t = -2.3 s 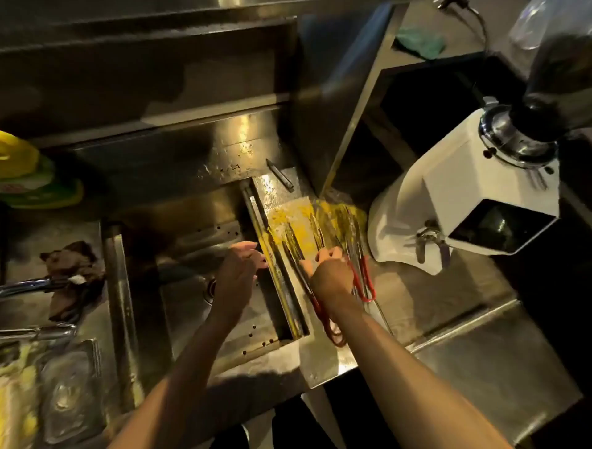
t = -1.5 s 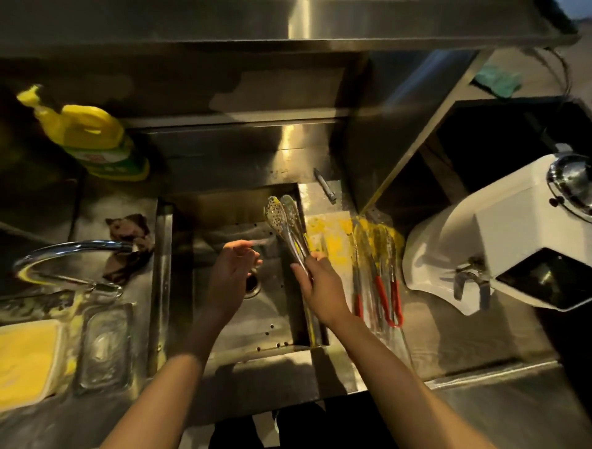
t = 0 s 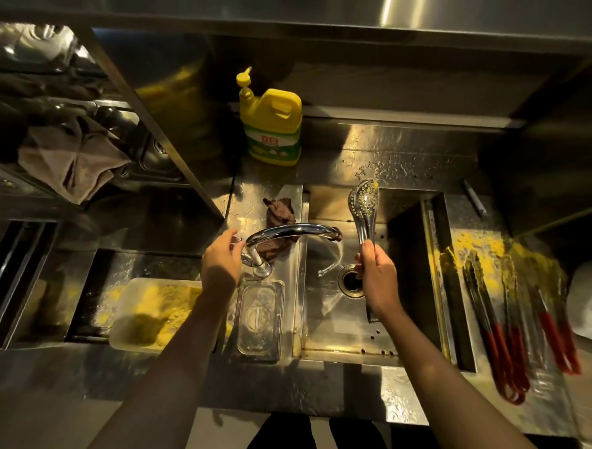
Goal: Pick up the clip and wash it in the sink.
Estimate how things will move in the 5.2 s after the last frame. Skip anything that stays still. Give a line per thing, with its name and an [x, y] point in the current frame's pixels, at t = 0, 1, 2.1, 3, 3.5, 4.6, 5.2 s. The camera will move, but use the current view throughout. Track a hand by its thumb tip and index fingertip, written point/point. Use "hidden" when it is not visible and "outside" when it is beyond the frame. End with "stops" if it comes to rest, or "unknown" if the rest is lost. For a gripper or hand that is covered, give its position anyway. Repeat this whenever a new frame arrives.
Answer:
perforated steel tongs: [366, 231] [380, 229] [351, 275] [357, 268] [359, 269] [344, 263] [347, 257]
dark brown cloth: [277, 227] [285, 227] [319, 264] [331, 260] [326, 265] [325, 258] [320, 251]
left hand: [238, 242]/[238, 232] [300, 225]/[288, 234] [324, 253]/[326, 252] [339, 248]/[334, 247] [336, 251]/[334, 247] [336, 227]/[329, 238] [322, 252]/[319, 245]
right hand: [367, 241]/[354, 255] [383, 240]/[374, 257] [361, 284]/[358, 295] [357, 271]/[368, 291] [367, 276]/[388, 292] [349, 273]/[353, 300] [357, 267]/[367, 291]

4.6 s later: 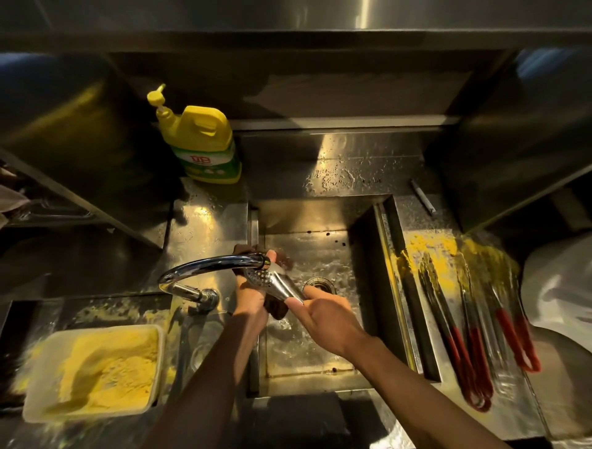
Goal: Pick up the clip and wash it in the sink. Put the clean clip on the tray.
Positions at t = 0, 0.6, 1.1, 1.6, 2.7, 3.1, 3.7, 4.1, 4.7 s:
perforated steel tongs: [285, 287] [286, 280] [294, 283] [314, 279] [302, 282] [344, 265] [404, 252] [523, 266] outside
dark brown cloth: [268, 282] [267, 273] [276, 282] [266, 289] [266, 290] [268, 290] [340, 291] [428, 269] outside
left hand: [273, 249]/[271, 260] [265, 275]/[265, 267] [275, 276]/[270, 266] [263, 269]/[275, 268] [285, 264]/[276, 267] [286, 275]/[282, 279] [363, 285]/[349, 274] [463, 276]/[451, 263] outside
right hand: [289, 299]/[300, 326] [296, 292]/[312, 316] [304, 296]/[321, 314] [328, 290]/[340, 310] [302, 290]/[321, 309] [348, 281]/[358, 300] [411, 276]/[409, 293] [531, 298]/[504, 316] outside

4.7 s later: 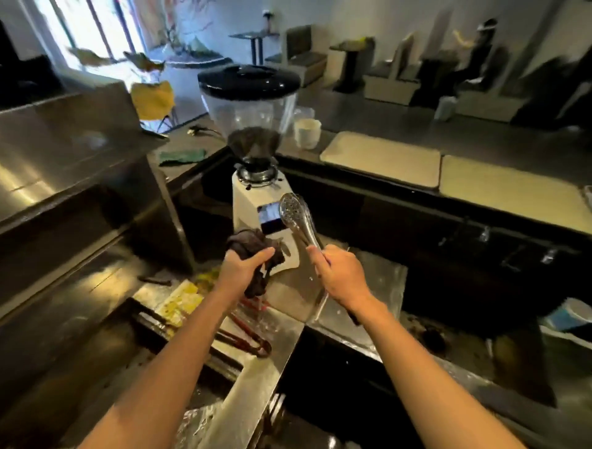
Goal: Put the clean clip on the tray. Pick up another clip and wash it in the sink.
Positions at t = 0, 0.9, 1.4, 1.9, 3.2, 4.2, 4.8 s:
perforated steel tongs: [308, 235] [571, 183] [567, 197] [571, 187] hidden hidden hidden
short red-handled scalloped tongs: hidden hidden hidden hidden hidden [235, 279] [170, 319]
dark brown cloth: [254, 255] [501, 189] [514, 180] [491, 181] [173, 331] [202, 312] [142, 353]
left hand: [273, 252]/[269, 251] [517, 190]/[513, 188] [531, 177]/[527, 178] [502, 178]/[505, 174] [183, 321]/[181, 322] [202, 314]/[202, 307] [148, 359]/[150, 346]
right hand: [309, 244]/[318, 276] [570, 193]/[567, 216] [566, 185]/[562, 196] [545, 172]/[552, 181] [203, 286]/[211, 288] [240, 290]/[241, 289] [186, 315]/[188, 320]

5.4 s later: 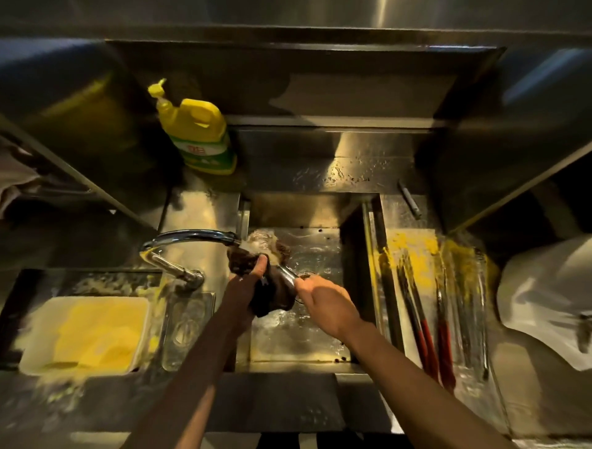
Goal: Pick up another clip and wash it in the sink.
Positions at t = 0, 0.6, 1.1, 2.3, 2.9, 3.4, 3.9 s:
short red-handled scalloped tongs: [283, 271] [277, 276] [279, 281] [264, 280] [262, 279] [258, 275] [299, 272]
dark brown cloth: [264, 276] [241, 275] [248, 276] [247, 278] [248, 282] [247, 278] [250, 275]
left hand: [271, 256]/[270, 265] [264, 262]/[260, 264] [271, 264]/[272, 269] [246, 272]/[258, 274] [257, 263]/[257, 266] [251, 271]/[254, 268] [260, 261]/[267, 274]
right hand: [297, 281]/[301, 297] [289, 284]/[297, 291] [294, 295]/[297, 293] [277, 291]/[285, 317] [279, 286]/[290, 308] [276, 283]/[292, 308] [309, 285]/[322, 312]

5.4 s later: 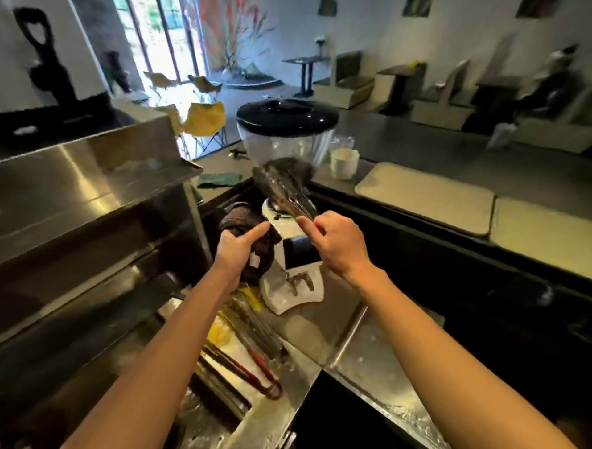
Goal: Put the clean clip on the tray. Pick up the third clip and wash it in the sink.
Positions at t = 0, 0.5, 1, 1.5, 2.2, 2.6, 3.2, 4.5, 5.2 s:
short red-handled scalloped tongs: [291, 199] [513, 200] outside outside outside outside hidden hidden hidden
long red-handled tongs: [242, 361] [242, 361] [242, 361] [242, 361] [242, 361] [242, 361] [242, 361] [234, 354] [160, 374]
dark brown cloth: [248, 237] [444, 223] [559, 217] [561, 221] [454, 225] [310, 263] [182, 376] [187, 375] [111, 422]
left hand: [270, 224]/[262, 227] [470, 223]/[461, 224] [584, 216]/[575, 219] [583, 215]/[579, 217] [473, 217]/[466, 216] [321, 249]/[315, 254] [176, 376]/[196, 357] [177, 389]/[183, 365] [110, 434]/[103, 426]
right hand: [301, 218]/[317, 244] [516, 220]/[517, 254] outside outside [494, 212]/[498, 223] [347, 236]/[353, 248] [219, 324]/[230, 333] [235, 356]/[239, 353] [166, 379]/[177, 386]

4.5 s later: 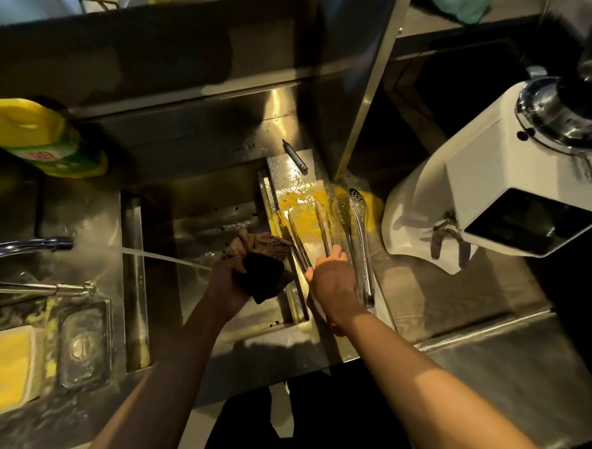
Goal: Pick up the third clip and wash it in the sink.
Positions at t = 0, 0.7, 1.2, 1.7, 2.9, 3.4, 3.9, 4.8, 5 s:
long red-handled tongs: [316, 257] [248, 233] [188, 265] [185, 258] [213, 260] [167, 280] [162, 269] [184, 275] [189, 274]
dark brown cloth: [264, 265] [183, 260] [136, 277] [135, 270] [102, 270] [145, 282] [147, 280] [141, 275] [133, 276]
left hand: [248, 273]/[265, 251] [180, 266]/[173, 261] [136, 256]/[150, 257] [135, 240]/[150, 248] [96, 251]/[111, 249] [146, 271]/[150, 261] [145, 252]/[156, 254] [132, 269]/[140, 268] [135, 258]/[153, 262]
right hand: [318, 268]/[323, 265] [244, 249]/[251, 262] [172, 276]/[180, 284] [167, 269]/[183, 280] [202, 267]/[224, 285] [152, 286]/[171, 304] [152, 274]/[176, 294] [170, 283]/[202, 298] [172, 281]/[204, 294]

